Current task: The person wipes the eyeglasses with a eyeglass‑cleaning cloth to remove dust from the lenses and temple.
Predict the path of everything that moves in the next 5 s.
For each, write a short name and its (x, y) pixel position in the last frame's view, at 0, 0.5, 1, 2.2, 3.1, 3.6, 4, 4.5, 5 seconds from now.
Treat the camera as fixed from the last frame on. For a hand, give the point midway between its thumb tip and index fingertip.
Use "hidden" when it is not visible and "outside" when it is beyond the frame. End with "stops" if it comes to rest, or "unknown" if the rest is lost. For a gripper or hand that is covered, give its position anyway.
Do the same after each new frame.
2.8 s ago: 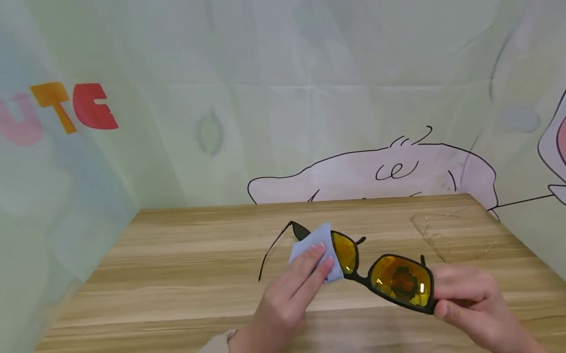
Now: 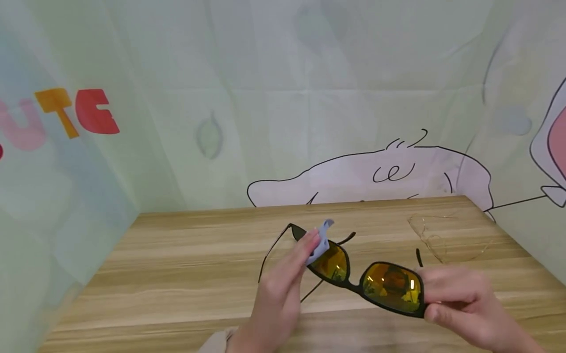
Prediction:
black sunglasses with orange mirrored lenses: (355, 286) (355, 266) (351, 253) (347, 271) (361, 314) (360, 321) (365, 327) (361, 318) (366, 326)
light blue cleaning cloth: (319, 243) (326, 250) (324, 264) (326, 302) (354, 273) (376, 285) (379, 295) (373, 282) (378, 291)
left hand: (300, 248) (308, 249) (311, 254) (319, 273) (342, 273) (364, 300) (367, 311) (362, 296) (366, 310)
right hand: (398, 300) (400, 257) (395, 245) (377, 252) (396, 250) (373, 247) (377, 243) stops

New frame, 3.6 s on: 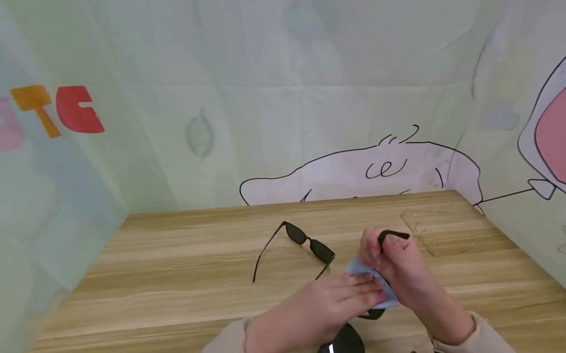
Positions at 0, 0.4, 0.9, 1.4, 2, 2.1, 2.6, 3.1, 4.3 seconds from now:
light blue cleaning cloth: (371, 282) (374, 292) (368, 279) (374, 288) (371, 282) (370, 280) (377, 297) (370, 289) (368, 296)
left hand: (360, 298) (362, 309) (358, 294) (362, 308) (357, 298) (358, 297) (365, 314) (359, 304) (357, 313)

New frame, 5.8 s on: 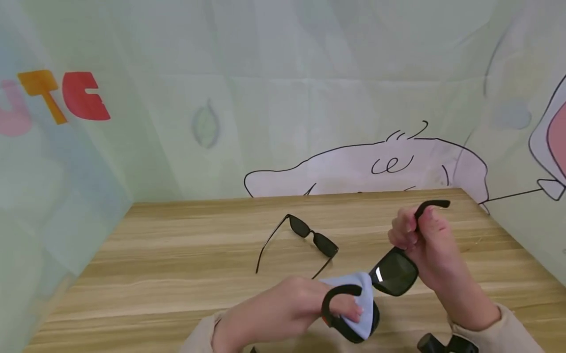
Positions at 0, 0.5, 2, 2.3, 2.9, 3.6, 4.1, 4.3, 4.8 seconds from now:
black sunglasses with orange mirrored lenses: (372, 286) (371, 288) (370, 291) (367, 289) (365, 286) (387, 247) (384, 247) (380, 249) (378, 251)
light blue cleaning cloth: (353, 303) (361, 311) (357, 323) (362, 314) (341, 314) (285, 257) (290, 260) stops
left hand: (339, 311) (345, 328) (337, 328) (348, 324) (323, 315) (274, 238) stops
right hand: (405, 222) (399, 220) (396, 225) (394, 228) (389, 239) (390, 260) (377, 297) (374, 304) (369, 311)

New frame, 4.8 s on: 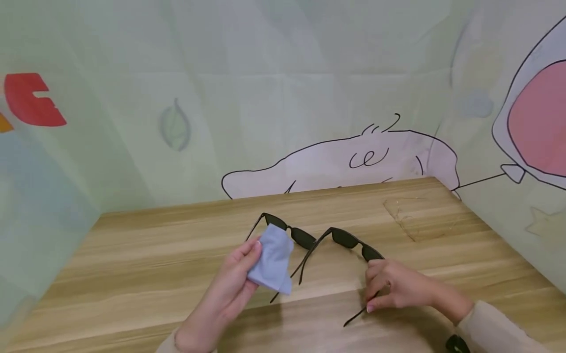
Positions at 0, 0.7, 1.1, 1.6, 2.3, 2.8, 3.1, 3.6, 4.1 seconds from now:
light blue cleaning cloth: (272, 259) (277, 260) (270, 257) (271, 258) (269, 258) (267, 247) (280, 221) (320, 230) (327, 244)
clear eyeglasses with thin gold frame: (417, 218) (417, 218) (417, 218) (411, 219) (401, 216) (380, 200) (337, 206) (295, 234) hidden
left hand: (255, 237) (260, 238) (251, 239) (253, 238) (251, 237) (249, 228) (269, 209) (325, 240) (330, 260)
right hand: (352, 305) (405, 232) (402, 241) (402, 241) (398, 225) (378, 220) (351, 235) (329, 255) (341, 261)

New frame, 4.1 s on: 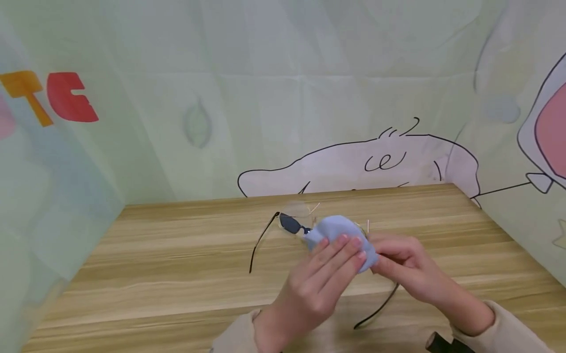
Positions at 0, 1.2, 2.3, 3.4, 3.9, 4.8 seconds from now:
light blue cleaning cloth: (341, 243) (340, 248) (340, 248) (312, 240) (291, 236) (297, 249)
clear eyeglasses with thin gold frame: (317, 229) (315, 235) (319, 236) (344, 251) (335, 252) (338, 262)
left hand: (343, 258) (349, 268) (348, 269) (321, 257) (290, 249) (308, 269)
right hand: (354, 260) (354, 263) (361, 263) (374, 263) (373, 268) (378, 272)

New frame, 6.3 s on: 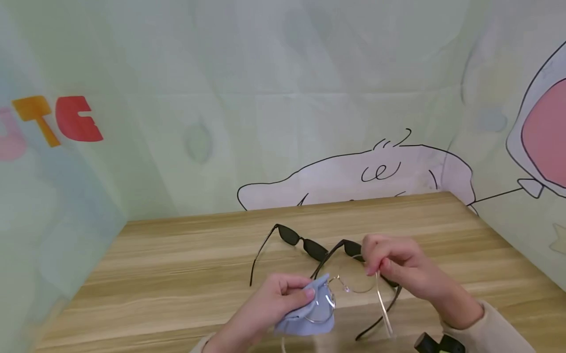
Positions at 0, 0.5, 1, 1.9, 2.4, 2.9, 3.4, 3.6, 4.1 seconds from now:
light blue cleaning cloth: (306, 309) (330, 280) (346, 283) (342, 275) (343, 290) (341, 279) (331, 283) (336, 285) (345, 288)
clear eyeglasses with thin gold frame: (336, 280) (353, 319) (347, 318) (339, 309) (343, 305) (339, 309) (344, 300) (351, 305) (358, 313)
left hand: (309, 286) (327, 272) (348, 294) (344, 286) (344, 299) (342, 284) (331, 293) (334, 294) (345, 298)
right hand: (363, 269) (351, 247) (342, 243) (347, 242) (351, 239) (343, 243) (352, 234) (347, 233) (343, 238)

